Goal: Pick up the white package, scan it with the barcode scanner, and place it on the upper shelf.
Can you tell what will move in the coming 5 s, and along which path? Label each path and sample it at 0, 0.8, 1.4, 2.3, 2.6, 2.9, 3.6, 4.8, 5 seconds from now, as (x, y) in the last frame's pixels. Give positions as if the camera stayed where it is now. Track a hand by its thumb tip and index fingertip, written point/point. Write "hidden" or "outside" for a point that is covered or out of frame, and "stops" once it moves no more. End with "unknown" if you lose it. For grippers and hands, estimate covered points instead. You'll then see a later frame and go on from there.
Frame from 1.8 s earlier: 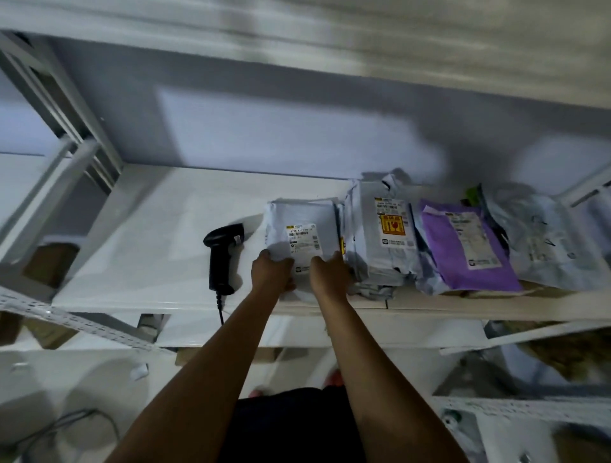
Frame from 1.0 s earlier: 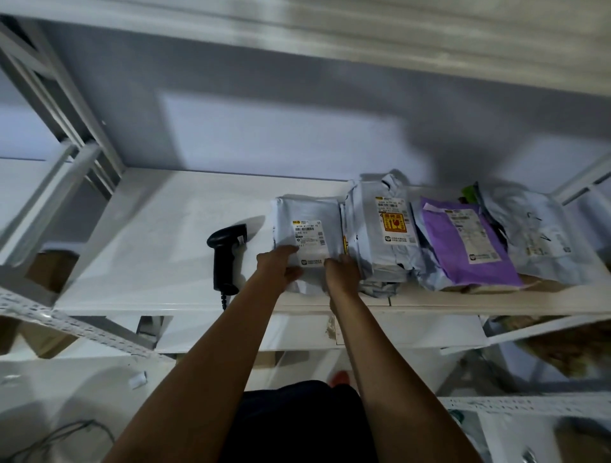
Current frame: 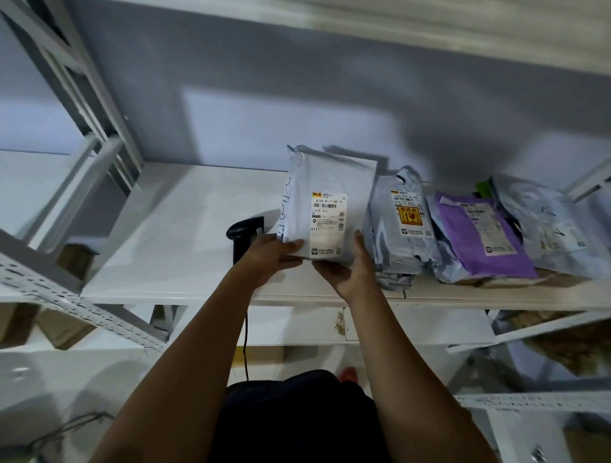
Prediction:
black barcode scanner: (243, 239) (243, 239) (246, 227) (273, 217) (285, 216) (288, 218) (290, 219) (242, 242) (242, 239)
wide white mailer package: (327, 206) (312, 209) (326, 218) (321, 238) (323, 239) (324, 240) (324, 241) (320, 242) (319, 240)
left hand: (300, 245)/(300, 240) (285, 246)/(283, 236) (261, 231)/(255, 230) (276, 236)/(276, 236) (286, 228)/(287, 238) (290, 232)/(291, 242) (294, 230)/(294, 241) (249, 250)/(243, 252) (245, 245)/(236, 244)
right hand: (350, 229)/(331, 239) (329, 242)/(327, 245) (341, 251)/(340, 254) (335, 261)/(341, 268) stops

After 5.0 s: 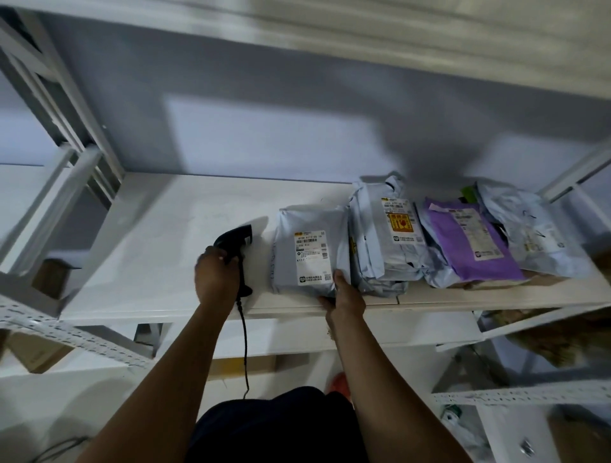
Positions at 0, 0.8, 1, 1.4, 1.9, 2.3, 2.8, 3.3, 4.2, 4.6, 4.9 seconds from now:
wide white mailer package: (311, 249) (313, 200) (315, 197) (321, 194) (341, 174) (409, 191) (552, 229) outside hidden outside outside
left hand: (236, 258)/(226, 257) (295, 243)/(289, 240) (292, 242)/(288, 239) (290, 235)/(286, 237) (310, 222)/(307, 225) (370, 254)/(364, 254) (480, 326)/(448, 312) outside/(569, 312) unknown
right hand: (329, 272)/(334, 277) (340, 243)/(339, 241) (340, 243)/(336, 241) (345, 241)/(342, 237) (372, 226)/(370, 222) (441, 254)/(436, 244) (568, 317)/(553, 303) outside unknown

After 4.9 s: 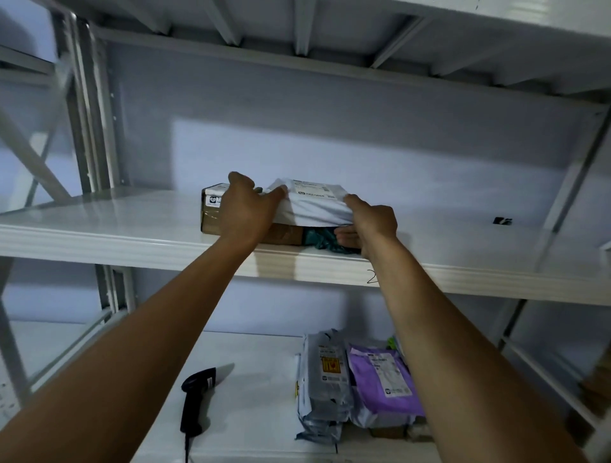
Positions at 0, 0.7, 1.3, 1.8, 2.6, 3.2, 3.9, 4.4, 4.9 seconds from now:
wide white mailer package: (311, 201) (314, 203) (306, 201) (302, 202) (357, 175) (413, 228) (390, 229) (397, 222) (405, 239)
left hand: (285, 181)/(253, 188) (282, 190)/(278, 206) (250, 177)/(233, 167) (240, 187)/(214, 180) (329, 155)/(311, 161) (388, 215)/(375, 207) (382, 231)/(363, 234) (373, 233)/(359, 243) (333, 331)/(332, 326)
right hand: (342, 199)/(348, 218) (341, 200)/(346, 219) (348, 188)/(346, 221) (340, 194)/(339, 221) (393, 190)/(393, 197) (450, 230)/(452, 238) (431, 233)/(438, 240) (386, 224)/(380, 234) (378, 308)/(370, 315)

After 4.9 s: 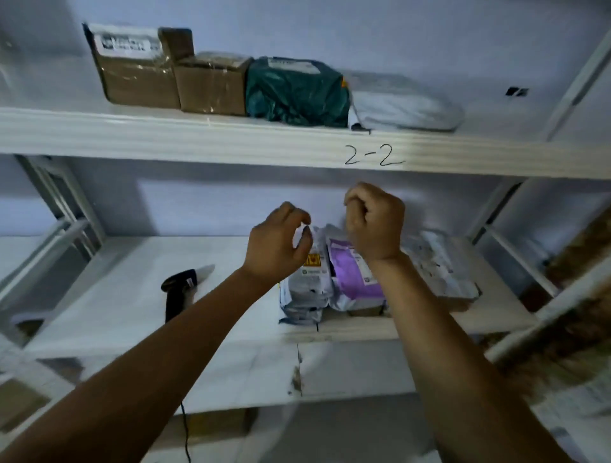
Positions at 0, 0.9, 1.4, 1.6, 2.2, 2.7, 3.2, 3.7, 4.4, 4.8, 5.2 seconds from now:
black barcode scanner: (176, 291) (176, 291) (176, 291) (176, 291) (173, 279) (166, 280) (178, 259) (182, 263) (180, 262) (177, 259) (167, 269)
white package with yellow fragile sticker: (309, 271) (305, 258) (271, 229) (240, 228) (219, 264) (213, 275) stops
left hand: (306, 225)/(305, 221) (302, 277)/(288, 286) (261, 268)/(255, 267) (230, 271)/(226, 267) (181, 282)/(170, 276) (182, 295)/(179, 295) (180, 254)/(192, 272) (189, 260)/(198, 276) (189, 259)/(199, 278) (187, 257)/(197, 275) (185, 276)/(184, 283)
right hand: (358, 195)/(349, 205) (314, 289)/(324, 283) (277, 261)/(293, 263) (250, 259)/(251, 259) (219, 288)/(226, 292) (217, 297)/(223, 300) stops

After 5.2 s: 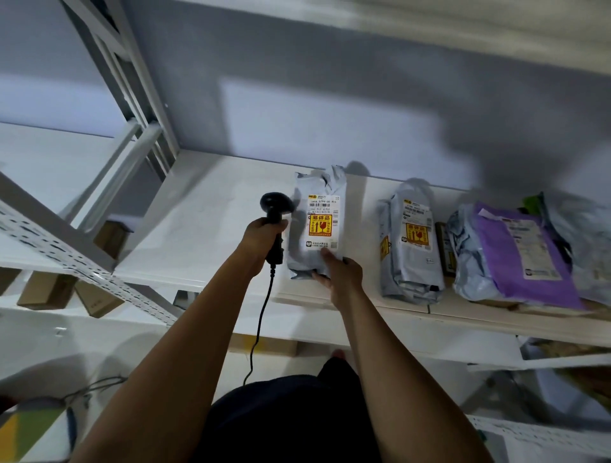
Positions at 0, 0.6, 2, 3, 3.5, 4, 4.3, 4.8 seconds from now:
black barcode scanner: (275, 218) (260, 231) (262, 236) stops
white package with yellow fragile sticker: (318, 221) (353, 202) outside hidden outside outside outside outside
left hand: (283, 222)/(282, 230) (258, 239)/(247, 229) outside unknown
right hand: (319, 254)/(323, 255) (353, 242)/(355, 241) outside unknown

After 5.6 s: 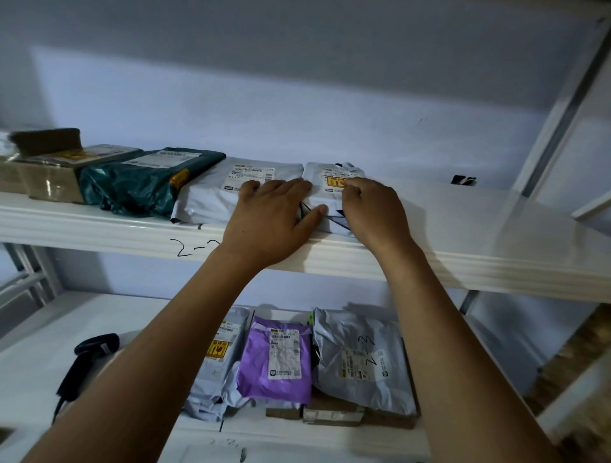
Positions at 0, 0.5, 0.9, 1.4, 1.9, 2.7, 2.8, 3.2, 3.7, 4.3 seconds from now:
black barcode scanner: (85, 363) (85, 363) (85, 363) (85, 363) (85, 363) (85, 363) (85, 363) (85, 359) (99, 360) (103, 346)
white package with yellow fragile sticker: (330, 193) (330, 194) (341, 213) (341, 213) hidden hidden hidden hidden hidden hidden
narrow white package with yellow fragile sticker: (219, 357) (219, 357) (219, 357) (223, 343) (217, 347) (168, 347) (153, 351) (132, 366) (137, 367) (138, 368)
left hand: (320, 206)/(304, 187) (320, 205)/(306, 185) (293, 269)/(282, 228) (219, 375)/(208, 369) (200, 380)/(190, 377) (159, 394)/(125, 380) (141, 397)/(111, 386) (66, 387)/(69, 384) (73, 385)/(70, 377) (78, 357)/(73, 362)
right hand: (356, 186)/(341, 194) (354, 183)/(346, 186) (356, 251)/(377, 216) (261, 381)/(254, 369) (208, 394)/(205, 383) (146, 385)/(149, 381) (135, 391)/(141, 382) (100, 397)/(110, 389) (108, 393)/(119, 389) (108, 394)/(117, 387)

